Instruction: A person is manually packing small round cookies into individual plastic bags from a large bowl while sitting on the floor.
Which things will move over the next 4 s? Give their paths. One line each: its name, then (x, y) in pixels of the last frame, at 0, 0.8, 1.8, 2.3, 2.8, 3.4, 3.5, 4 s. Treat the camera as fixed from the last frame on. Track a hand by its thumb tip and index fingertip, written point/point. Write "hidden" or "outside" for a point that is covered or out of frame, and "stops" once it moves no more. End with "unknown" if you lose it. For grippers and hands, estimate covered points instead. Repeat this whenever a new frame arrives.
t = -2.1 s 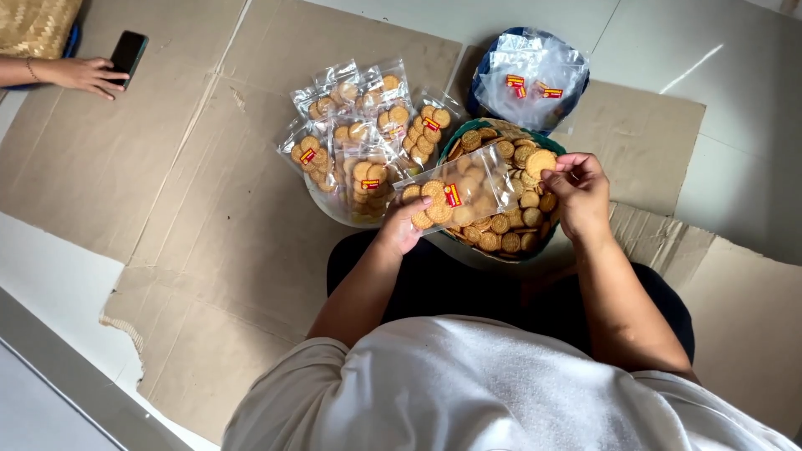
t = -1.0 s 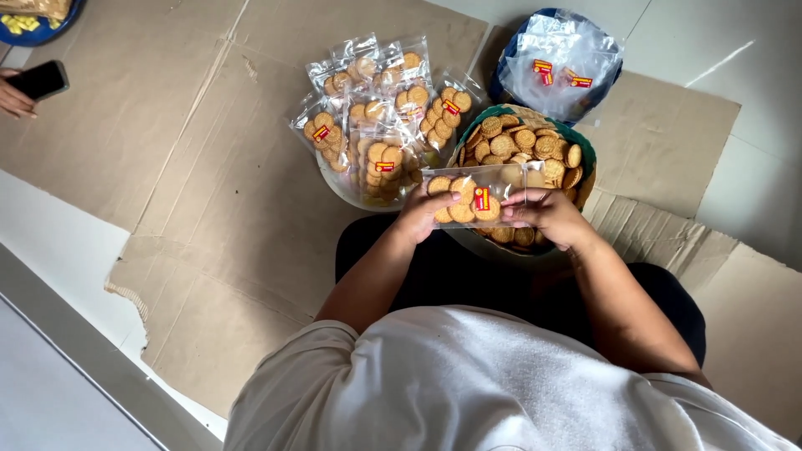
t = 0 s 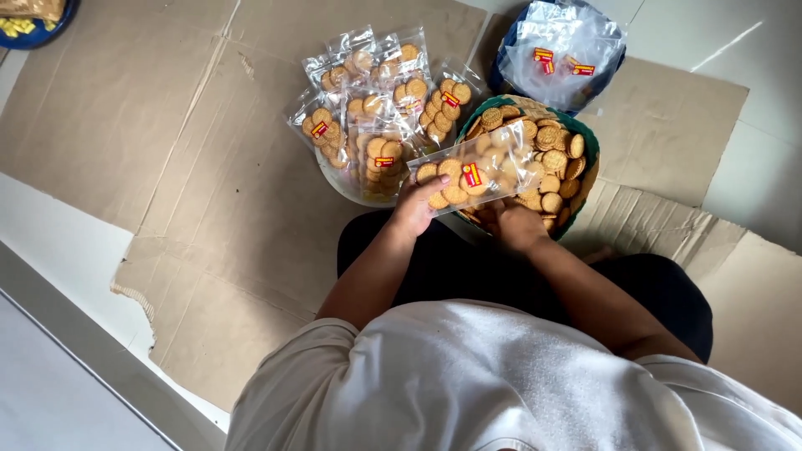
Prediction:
small round cookie: hidden (558, 151) (516, 180) (508, 184) (505, 179) (492, 180) stops
right hand: (490, 226)/(495, 212) (566, 154)/(573, 149) (538, 165)/(533, 162) (513, 203)/(510, 162) (507, 197)/(509, 160) (512, 195)/(513, 185) (514, 197)/(511, 185) (505, 201)/(506, 177)

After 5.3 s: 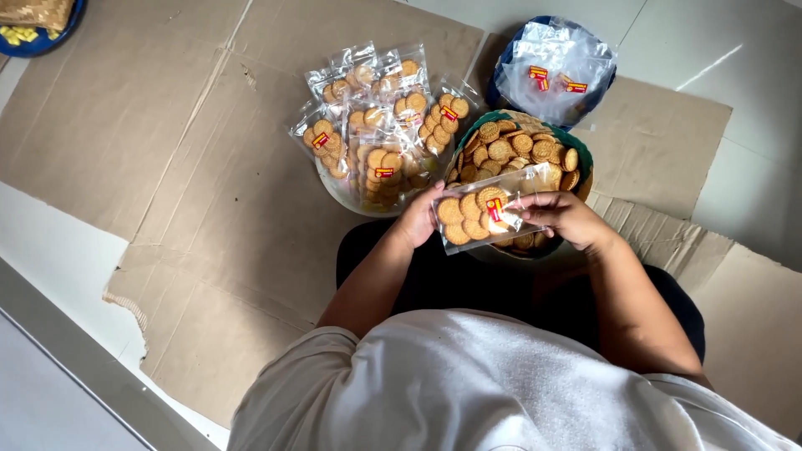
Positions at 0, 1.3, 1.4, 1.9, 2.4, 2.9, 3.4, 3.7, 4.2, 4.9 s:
clear plastic cookie bag with red label: (491, 209) (457, 177) (451, 171) (448, 173) (467, 187) (486, 203) (492, 210) stops
small round cookie: hidden hidden hidden hidden hidden (561, 152) (525, 152) (514, 177) (505, 203) (504, 208)
left hand: (447, 185)/(459, 195) (456, 180)/(450, 171) (450, 173)/(447, 166) (441, 174)/(444, 172) (462, 198)/(465, 181) (478, 213)/(488, 193) (481, 219)/(493, 199) (485, 219)/(495, 198) (483, 223)/(490, 203) (486, 222)/(488, 203)
right hand: (522, 217)/(514, 204) (552, 170)/(555, 162) (557, 188)/(562, 182) (517, 227)/(522, 214) (522, 229)/(519, 207) (570, 162)/(572, 151) (532, 157)/(542, 140) (521, 179)/(521, 166) (511, 195)/(506, 197) (512, 202)/(509, 198)

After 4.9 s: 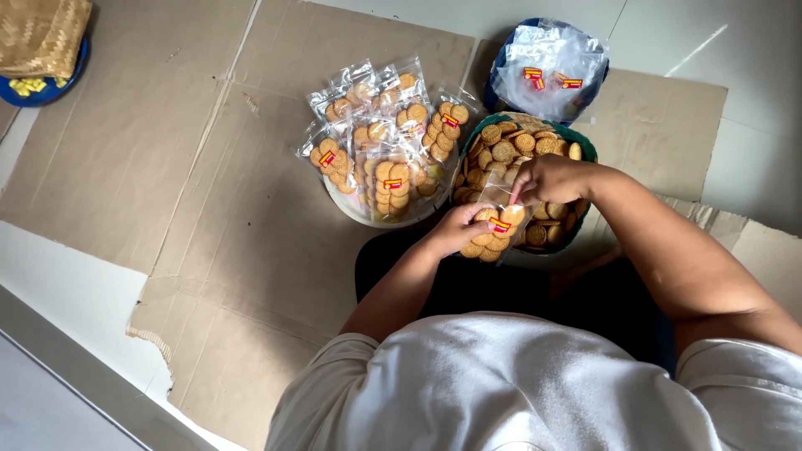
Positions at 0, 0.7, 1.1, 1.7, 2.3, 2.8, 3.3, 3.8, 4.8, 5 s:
small round cookie: (511, 214) (500, 201) (504, 209) (511, 217) (511, 221) (511, 220) (511, 218) (510, 219) hidden hidden
small round cookie: hidden hidden hidden (528, 169) (514, 194) (510, 196) (507, 194) (506, 198) (484, 210) (484, 206)
right hand: (519, 208)/(515, 204) (546, 213)/(544, 203) (557, 177)/(555, 174) (536, 169)/(543, 155) (524, 192)/(522, 186) (522, 203)/(518, 193) (513, 198)/(509, 190) (514, 200)/(511, 189) (500, 213)/(498, 202) (503, 206)/(503, 198)

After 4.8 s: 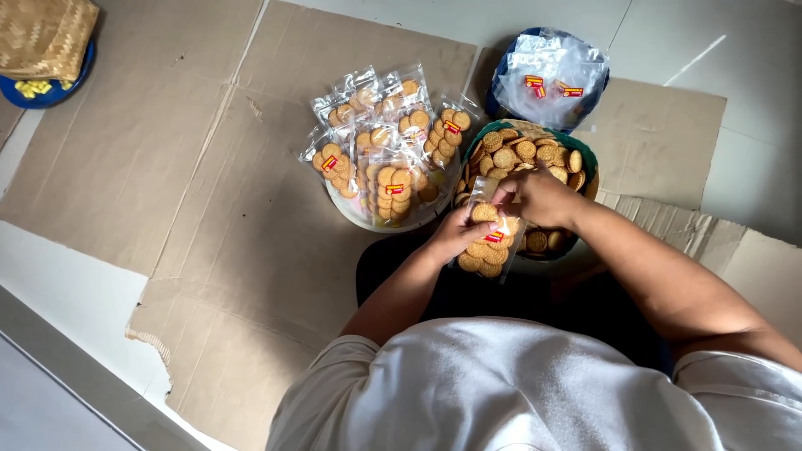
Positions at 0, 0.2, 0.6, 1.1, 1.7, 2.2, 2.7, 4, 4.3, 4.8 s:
clear plastic cookie bag with red label: (490, 231) (493, 228) (488, 226) (484, 232) (488, 239) (496, 224) (517, 195) (515, 190) (499, 194) (517, 185)
small round cookie: (485, 214) (485, 210) (480, 209) (477, 218) (479, 224) (489, 204) (515, 179) (526, 169) (515, 176) (529, 164)
left hand: (497, 228)/(495, 216) (496, 223)/(492, 213) (493, 216)/(488, 203) (480, 205)/(476, 200) (473, 205)/(470, 205) (488, 226)/(488, 210) (500, 235)/(494, 210) (480, 201)/(476, 194) (463, 191)/(467, 192) (470, 189)/(467, 200)
right hand: (501, 218)/(499, 207) (505, 211)/(505, 203) (502, 198)/(513, 171) (505, 201)/(508, 203) (514, 209)/(510, 209) (526, 188)/(528, 196) (512, 196)/(515, 194) (563, 181)/(550, 207) (532, 201)/(537, 229) (570, 179)/(561, 202)

